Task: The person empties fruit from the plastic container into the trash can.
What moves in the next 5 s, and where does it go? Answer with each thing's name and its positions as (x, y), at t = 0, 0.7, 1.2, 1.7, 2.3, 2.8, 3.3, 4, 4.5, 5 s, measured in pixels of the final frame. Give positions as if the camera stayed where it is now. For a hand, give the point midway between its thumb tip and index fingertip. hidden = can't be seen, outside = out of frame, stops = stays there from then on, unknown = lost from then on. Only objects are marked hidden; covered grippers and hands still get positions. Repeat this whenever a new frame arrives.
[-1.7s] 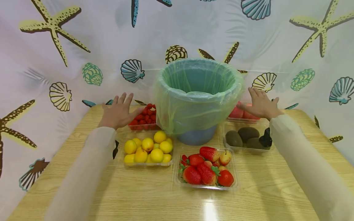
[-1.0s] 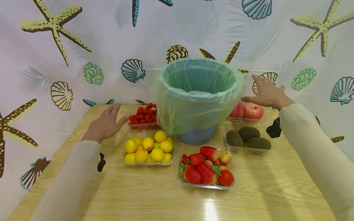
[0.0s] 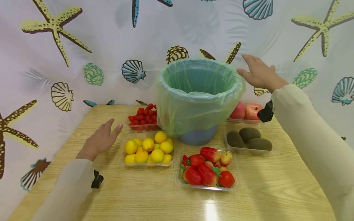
clear plastic container: (149, 152) (149, 152) (149, 152) (149, 152) (150, 151) (150, 151) (151, 151) (141, 141) (134, 132) (126, 122)
bunch of yellow fruit: (149, 150) (149, 150) (149, 150) (150, 150) (151, 149) (151, 149) (152, 150) (141, 138) (134, 130) (127, 121)
left hand: (115, 121) (116, 129) (121, 137) (124, 143) (125, 139) (125, 139) (126, 141) (118, 136) unknown
right hand: (224, 65) (202, 73) stops

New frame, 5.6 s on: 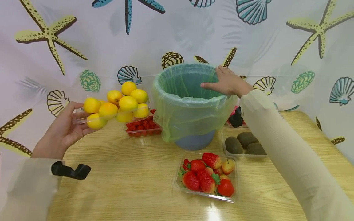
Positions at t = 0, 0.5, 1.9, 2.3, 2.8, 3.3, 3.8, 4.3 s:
clear plastic container: (115, 107) (116, 88) (165, 69) (174, 70) (181, 72) (184, 69) (184, 69) (172, 62)
bunch of yellow fruit: (117, 106) (117, 86) (165, 68) (173, 68) (180, 73) (180, 73) hidden hidden
left hand: (89, 106) (90, 88) (134, 68) (143, 65) (153, 64) (161, 65) (166, 63) (147, 58)

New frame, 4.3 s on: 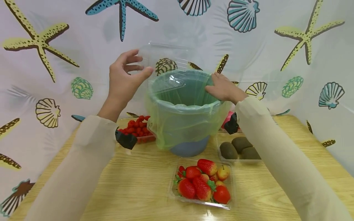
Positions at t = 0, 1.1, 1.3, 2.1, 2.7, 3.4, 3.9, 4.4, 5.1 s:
clear plastic container: (165, 68) (120, 75) (114, 82) (113, 135) (117, 155) (134, 162) (141, 163) stops
left hand: (141, 64) (89, 83) (83, 88) (86, 129) (96, 150) (111, 155) (118, 158) (116, 160) (106, 139)

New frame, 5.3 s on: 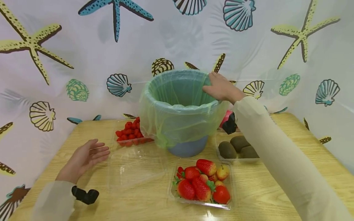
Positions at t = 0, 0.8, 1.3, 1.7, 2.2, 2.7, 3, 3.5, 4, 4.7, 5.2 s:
clear plastic container: (133, 134) (133, 134) (133, 134) (132, 136) (130, 136) (129, 137) (128, 138) (124, 139) (112, 129) (98, 101) (109, 79)
bunch of red raspberries: (131, 133) (131, 133) (131, 133) (130, 134) (129, 134) (128, 135) (128, 136) (123, 137) (113, 127) (99, 99) (110, 77)
left hand: (103, 136) (111, 128) (112, 131) (113, 134) (112, 133) (109, 134) (109, 137) (104, 136) (92, 129) (73, 103) (84, 81)

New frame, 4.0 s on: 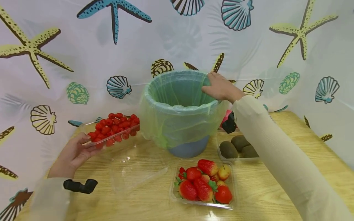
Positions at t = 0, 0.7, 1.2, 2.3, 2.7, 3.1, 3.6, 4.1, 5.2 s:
clear plastic container: (113, 131) (98, 104) (108, 81) (152, 83) (160, 85) (163, 84) (164, 83) (164, 78) (158, 75)
bunch of red raspberries: (113, 129) (99, 101) (109, 79) (153, 81) (163, 86) (165, 89) (168, 94) (168, 96) hidden
left hand: (92, 131) (73, 106) (84, 84) (131, 71) (141, 72) (143, 70) (149, 66) (156, 69) (135, 62)

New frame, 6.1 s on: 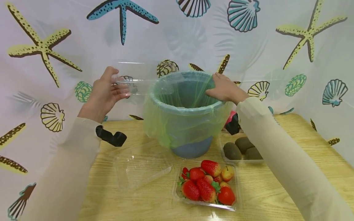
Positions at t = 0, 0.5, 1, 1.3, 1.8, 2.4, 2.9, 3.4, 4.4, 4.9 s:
clear plastic container: (144, 80) (119, 86) (118, 107) (122, 120) (132, 135) (135, 137) (137, 142) stops
left hand: (118, 77) (94, 86) (96, 109) (103, 119) (114, 130) (117, 136) (118, 136) (113, 133) (123, 89) (148, 80)

